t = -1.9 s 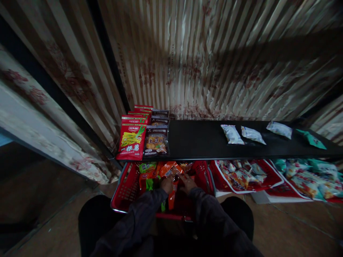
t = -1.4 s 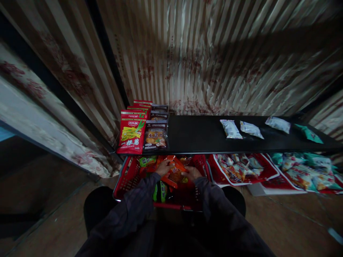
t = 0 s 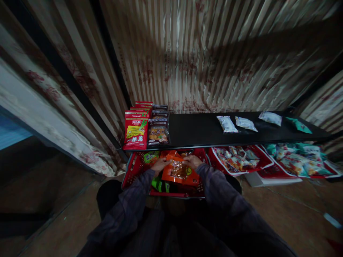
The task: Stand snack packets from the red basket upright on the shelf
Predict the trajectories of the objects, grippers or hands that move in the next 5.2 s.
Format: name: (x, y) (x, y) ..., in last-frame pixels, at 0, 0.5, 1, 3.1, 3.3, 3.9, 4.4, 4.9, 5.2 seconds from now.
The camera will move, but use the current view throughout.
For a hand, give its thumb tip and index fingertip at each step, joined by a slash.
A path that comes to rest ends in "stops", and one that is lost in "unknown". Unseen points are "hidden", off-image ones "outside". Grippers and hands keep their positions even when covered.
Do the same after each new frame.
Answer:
orange snack packet: (180, 171) (179, 170) (183, 170) (189, 159) (189, 157) (190, 150) (190, 148) (183, 149) (182, 152)
left hand: (175, 161)/(173, 162) (170, 168)/(170, 167) (173, 173)/(172, 170) (183, 159)/(181, 160) (183, 156)/(181, 157) (183, 154)/(179, 146) (187, 154)/(186, 149) (185, 149)/(189, 152) (185, 151)/(188, 154)
right hand: (180, 163)/(184, 167) (190, 163)/(193, 157) (189, 167)/(193, 163) (194, 164)/(194, 162) (195, 162)/(195, 161) (197, 157)/(196, 156) (195, 154)/(194, 152) (185, 159)/(184, 152) (182, 165)/(180, 156)

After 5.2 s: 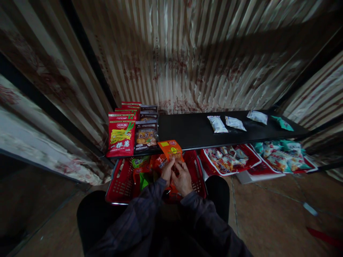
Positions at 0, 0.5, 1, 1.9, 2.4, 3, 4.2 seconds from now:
orange snack packet: (173, 157) (173, 160) (176, 165) (179, 162) (178, 159) (181, 160) (187, 165)
left hand: (175, 156)/(178, 158) (169, 158)/(173, 158) (169, 158)/(172, 156) (172, 164)/(173, 158) (174, 164)/(175, 159) (181, 168)/(181, 163) (180, 174)/(182, 169)
right hand: (172, 171)/(171, 161) (186, 159)/(185, 156) (185, 160)/(185, 157) (187, 158)/(189, 156) (185, 163)/(187, 158) (183, 167)/(185, 160) (192, 167)/(189, 164)

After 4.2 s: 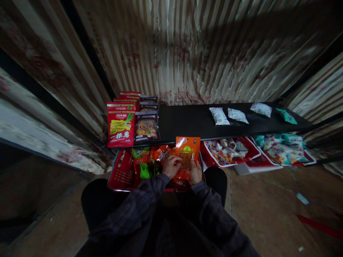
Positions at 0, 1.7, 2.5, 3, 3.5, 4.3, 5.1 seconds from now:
orange snack packet: (186, 156) (176, 125) (168, 111) stops
left hand: (179, 165)/(181, 160) (172, 132)/(169, 129) (168, 124)/(166, 117) (168, 124)/(167, 117) (168, 125)/(166, 116) (169, 122)/(166, 116) (167, 121)/(164, 116)
right hand: (192, 158)/(189, 155) (181, 131)/(181, 131) (172, 114)/(173, 116) unknown

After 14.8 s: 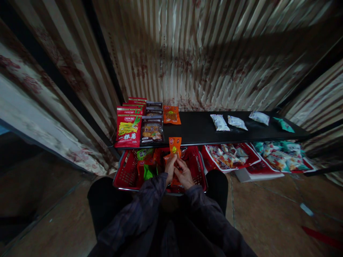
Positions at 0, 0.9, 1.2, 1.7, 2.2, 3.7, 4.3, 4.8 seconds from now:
orange snack packet: (175, 156) (173, 160) (174, 160) (175, 164) (178, 162) (179, 156) (180, 154) (180, 152)
left hand: (176, 154)/(178, 154) (171, 154)/(174, 157) (171, 156)/(176, 157) (171, 156)/(178, 160) (171, 165)/(173, 161) (174, 161)/(174, 156) (174, 161)/(175, 155) (173, 154)/(174, 152)
right hand: (173, 167)/(173, 159) (176, 165)/(175, 161) (181, 163)/(180, 160) (184, 161)/(184, 161) (186, 159)/(187, 158) (187, 163)/(189, 159) (188, 160)/(189, 157) (189, 156)/(189, 155)

